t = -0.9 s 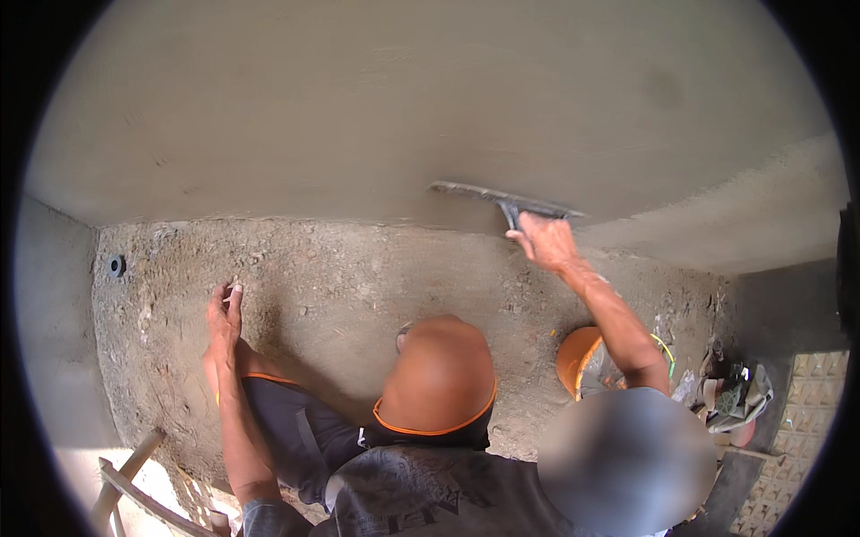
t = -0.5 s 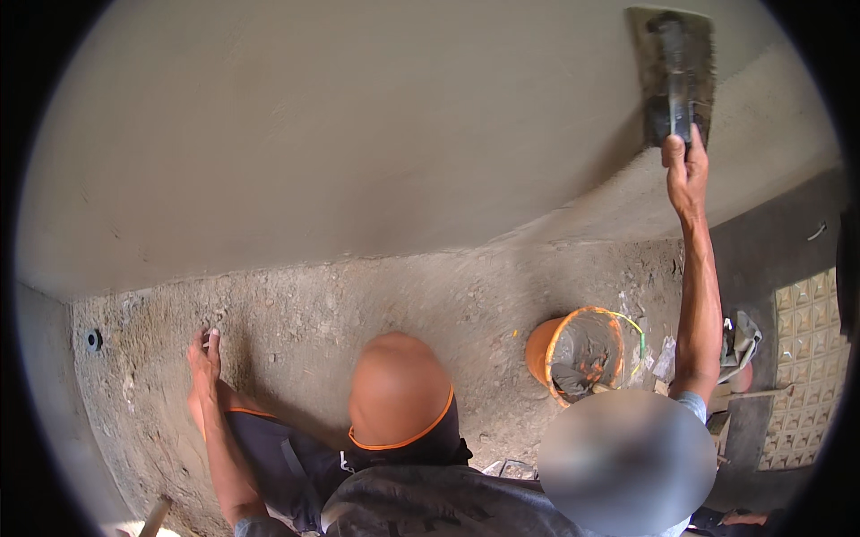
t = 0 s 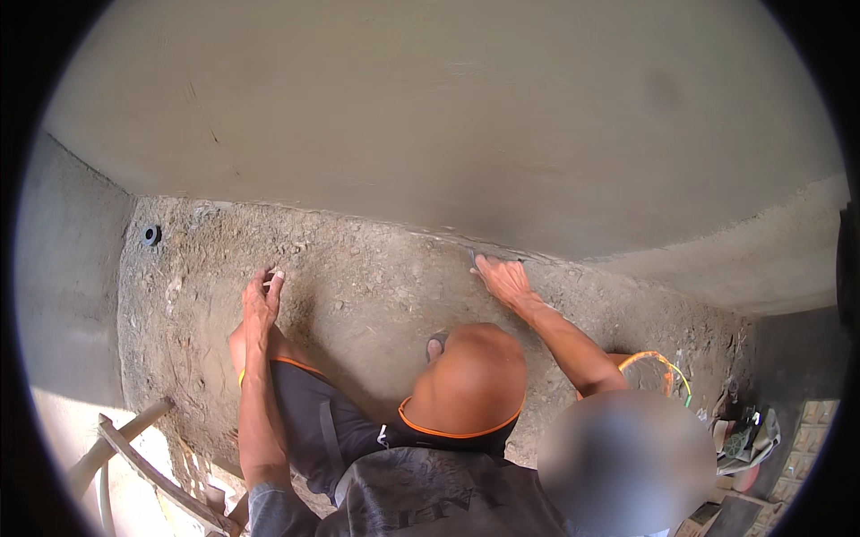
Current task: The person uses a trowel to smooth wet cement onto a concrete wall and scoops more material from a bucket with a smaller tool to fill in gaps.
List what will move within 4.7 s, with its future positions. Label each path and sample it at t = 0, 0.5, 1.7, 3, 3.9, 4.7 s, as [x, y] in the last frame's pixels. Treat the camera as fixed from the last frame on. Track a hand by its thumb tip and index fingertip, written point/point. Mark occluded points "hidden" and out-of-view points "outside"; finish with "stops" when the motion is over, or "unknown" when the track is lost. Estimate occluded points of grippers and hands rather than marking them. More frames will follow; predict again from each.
rectangular steel plastering trowel: [500, 252] [651, 165] [650, 150] [658, 238] [260, 244] [333, 281]
left hand: [277, 276]/[272, 268] [281, 272]/[273, 264] [193, 269]/[193, 266] [195, 322]/[196, 317] [264, 259]/[285, 253] [319, 275]/[324, 289]
right hand: [474, 272]/[488, 267] [643, 216]/[656, 225] [657, 172]/[628, 179] [680, 250]/[656, 254] [261, 267]/[284, 241] [594, 462]/[612, 457]

